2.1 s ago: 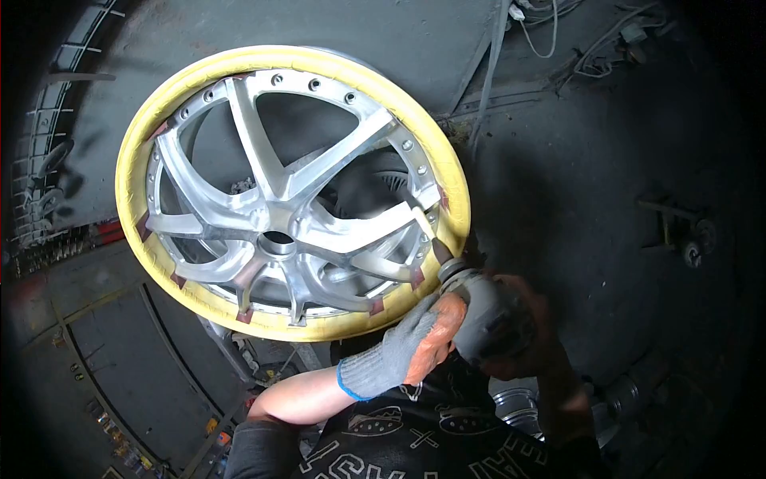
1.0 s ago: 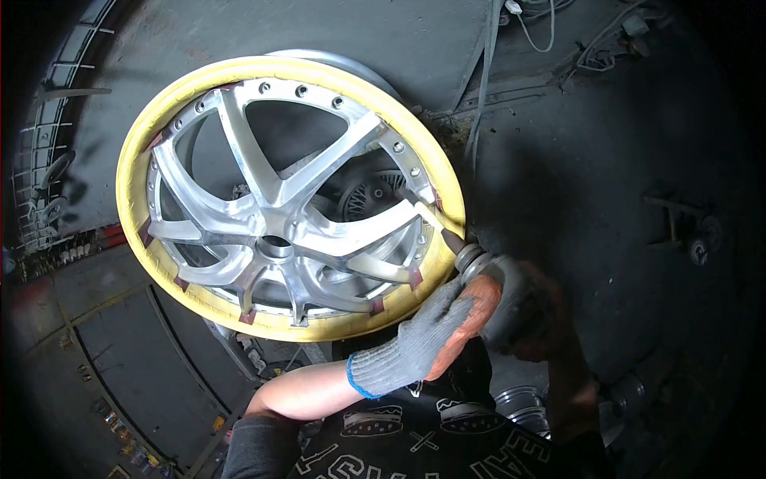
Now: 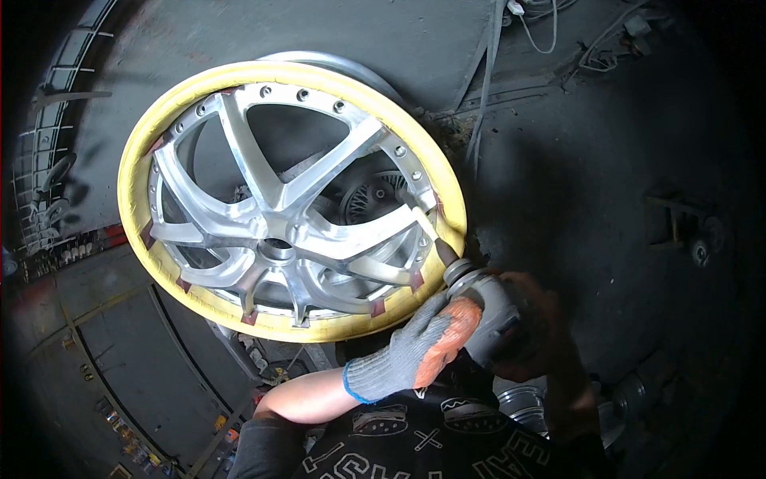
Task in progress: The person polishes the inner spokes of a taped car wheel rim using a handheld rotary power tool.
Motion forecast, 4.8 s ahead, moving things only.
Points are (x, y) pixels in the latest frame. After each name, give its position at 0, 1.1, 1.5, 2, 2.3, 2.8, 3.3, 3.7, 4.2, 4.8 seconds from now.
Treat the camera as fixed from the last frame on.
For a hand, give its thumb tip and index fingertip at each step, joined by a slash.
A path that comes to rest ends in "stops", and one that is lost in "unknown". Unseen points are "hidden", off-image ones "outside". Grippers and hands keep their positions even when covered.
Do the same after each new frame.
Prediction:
green and gray angle grinder with polishing bit: (491, 314) (468, 332) (482, 319) (497, 306) (495, 309) (464, 340) (469, 333) (436, 352) (460, 333) (394, 365)
left hand: (433, 310)/(454, 298) (421, 334)/(443, 295) (439, 352)/(447, 304) (462, 322)/(458, 281) (444, 304)/(463, 288) (411, 344)/(456, 292) (413, 310)/(451, 304) (383, 338)/(419, 319) (395, 311)/(443, 310) (352, 345)/(399, 329)
right hand: (482, 380)/(488, 282) (460, 390)/(466, 299) (476, 376)/(488, 281) (489, 366)/(493, 275) (497, 366)/(495, 273) (459, 391)/(466, 296) (459, 363)/(479, 294) (452, 358)/(448, 315) (473, 352)/(474, 319) (409, 373)/(414, 323)

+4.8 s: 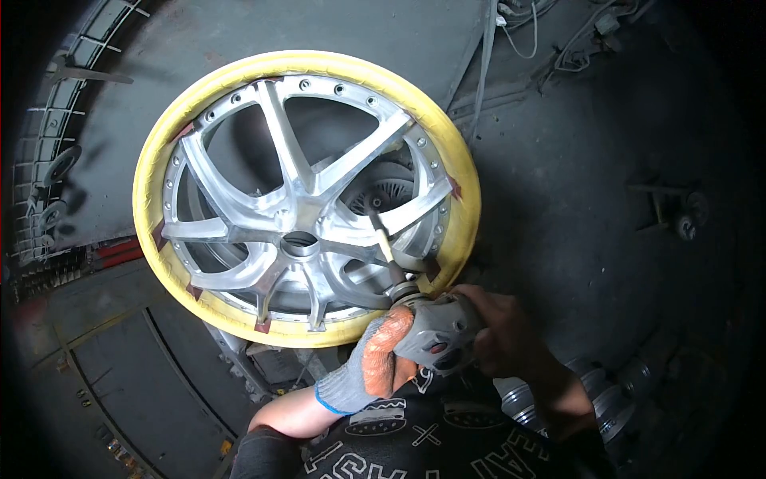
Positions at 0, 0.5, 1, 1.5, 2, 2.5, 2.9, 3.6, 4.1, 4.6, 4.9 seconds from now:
green and gray angle grinder with polishing bit: (439, 332) (498, 292) (493, 302) (507, 286) (466, 322) (506, 284) (493, 299) (404, 341) (454, 348) (484, 325) (488, 324)
left hand: (401, 315)/(438, 298) (451, 268)/(482, 268) (427, 281)/(470, 289) (460, 271)/(487, 266) (421, 300)/(450, 287) (463, 271)/(483, 260) (448, 285)/(469, 274) (362, 314)/(407, 311) (391, 340)/(409, 326) (427, 330)/(448, 326) (452, 326)/(460, 325)
right hand: (455, 338)/(451, 291) (521, 294)/(511, 253) (511, 298)/(501, 260) (531, 281)/(518, 245) (482, 323)/(477, 280) (527, 283)/(515, 246) (510, 296)/(499, 261) (414, 349)/(422, 302) (457, 390)/(470, 312) (515, 321)/(514, 278) (517, 315)/(515, 277)

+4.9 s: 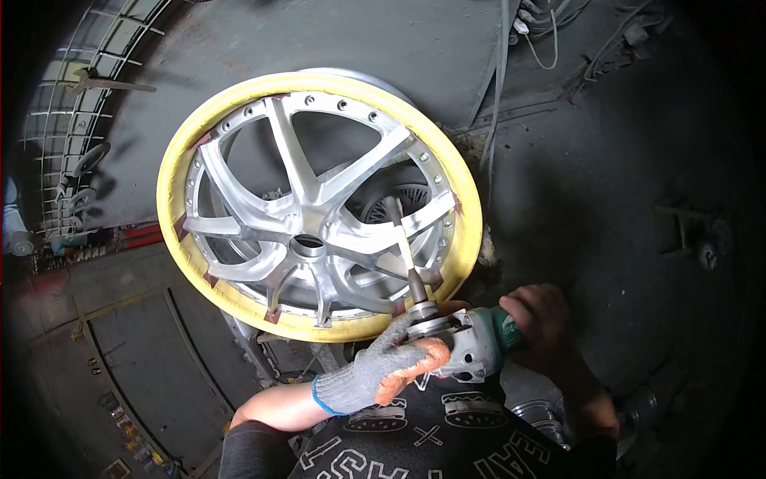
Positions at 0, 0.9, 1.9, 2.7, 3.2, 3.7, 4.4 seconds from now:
green and gray angle grinder with polishing bit: (469, 342) (493, 315) (441, 346) (508, 314) (507, 310) (472, 339) (404, 352)
left hand: (427, 341)/(441, 340) (461, 317)/(470, 300) (383, 351)/(393, 350) (456, 322)/(463, 308) (458, 311)/(468, 297) (425, 339)/(437, 325) (353, 348)/(373, 341)
right hand: (506, 337)/(504, 299) (516, 328)/(531, 276) (476, 354)/(479, 306) (533, 323)/(539, 273) (537, 318)/(543, 267) (511, 341)/(509, 297) (449, 369)/(445, 326)

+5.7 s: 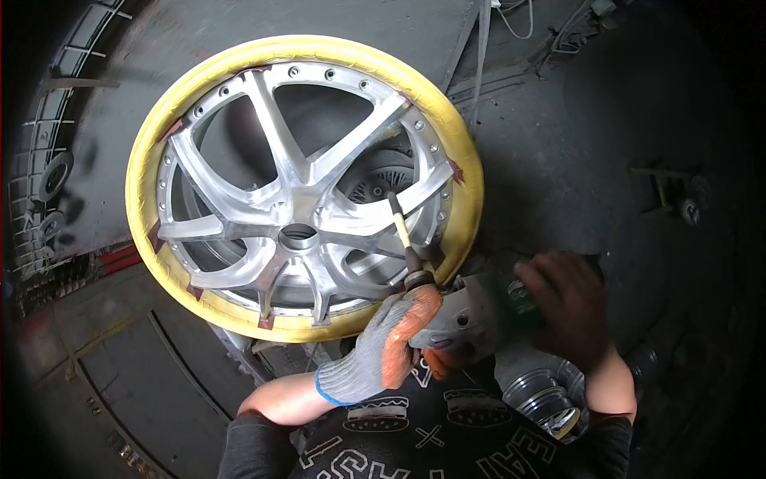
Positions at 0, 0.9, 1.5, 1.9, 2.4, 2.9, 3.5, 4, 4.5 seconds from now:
green and gray angle grinder with polishing bit: (469, 315) (496, 298) (484, 299) (426, 324) (484, 314) (517, 283) (448, 316) (484, 307) (508, 289)
left hand: (418, 326)/(430, 297) (435, 254)/(480, 254) (426, 294)/(445, 280) (372, 299)/(407, 298) (422, 345)/(433, 305) (450, 342)/(468, 286) (394, 332)/(395, 335) (406, 344)/(423, 309) (427, 335)/(436, 291)
right hand: (522, 323)/(521, 267) (534, 314)/(547, 249) (533, 312)/(534, 251) (495, 339)/(484, 283) (540, 311)/(539, 264) (556, 273)/(555, 224) (504, 311)/(498, 267) (540, 299)/(534, 253) (557, 287)/(549, 237)

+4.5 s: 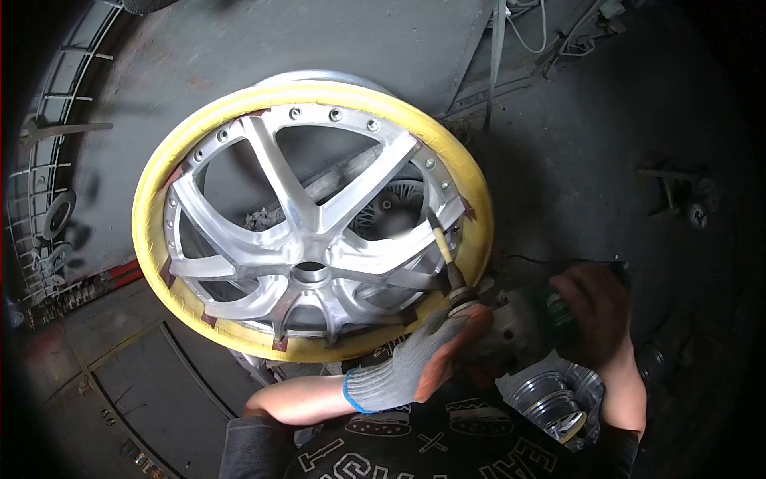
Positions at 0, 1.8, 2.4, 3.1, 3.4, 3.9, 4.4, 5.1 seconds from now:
green and gray angle grinder with polishing bit: (515, 326) (468, 357) (510, 342) (465, 356) (425, 370) (514, 322) (486, 348) (417, 378)
left hand: (436, 363)/(446, 322) (401, 370)/(413, 345) (462, 345)/(481, 316) (416, 367)/(425, 353) (384, 369)/(406, 368) (457, 321)/(471, 298) (435, 352)/(441, 339) (376, 359)/(393, 341)
right hand: (561, 324)/(556, 283) (519, 361)/(513, 326) (554, 343)/(559, 301) (510, 369)/(512, 330) (475, 381)/(475, 347) (555, 330)/(562, 289) (524, 354)/(530, 319) (460, 392)/(467, 364)

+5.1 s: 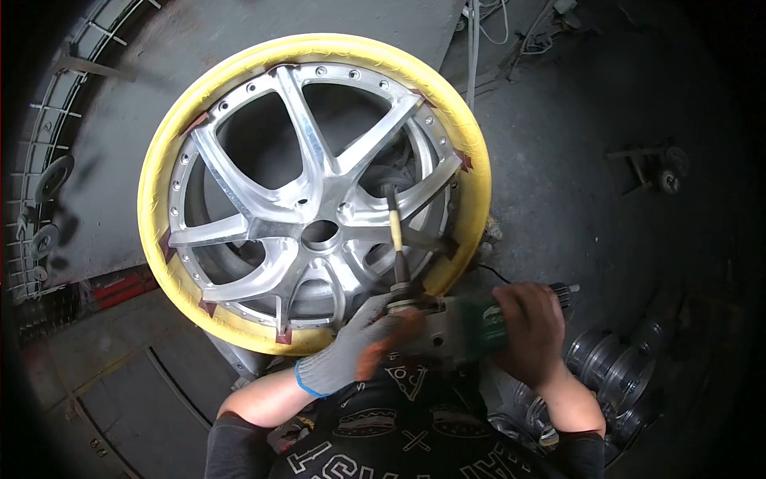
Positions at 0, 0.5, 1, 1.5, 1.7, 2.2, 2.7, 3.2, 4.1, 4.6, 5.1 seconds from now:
green and gray angle grinder with polishing bit: (445, 328) (525, 257) (500, 289) (424, 335) (430, 334) (530, 254) (519, 267) (431, 327) (533, 254) (533, 247) (462, 306)
left hand: (398, 318)/(411, 302) (490, 237)/(488, 247) (448, 306)/(451, 288) (375, 328)/(392, 312) (386, 318)/(405, 306) (496, 229)/(507, 240) (476, 262)/(491, 264) (406, 364)/(407, 311) (500, 318)/(486, 256) (472, 310)/(471, 256) (406, 347)/(409, 311)
right hand: (493, 333)/(497, 291) (559, 264)/(555, 214) (547, 276)/(533, 245) (479, 329)/(466, 302) (481, 337)/(477, 297) (568, 264)/(557, 212) (561, 269)/(546, 222) (487, 349)/(473, 292) (565, 254)/(556, 208) (566, 239)/(553, 192) (515, 301)/(500, 253)

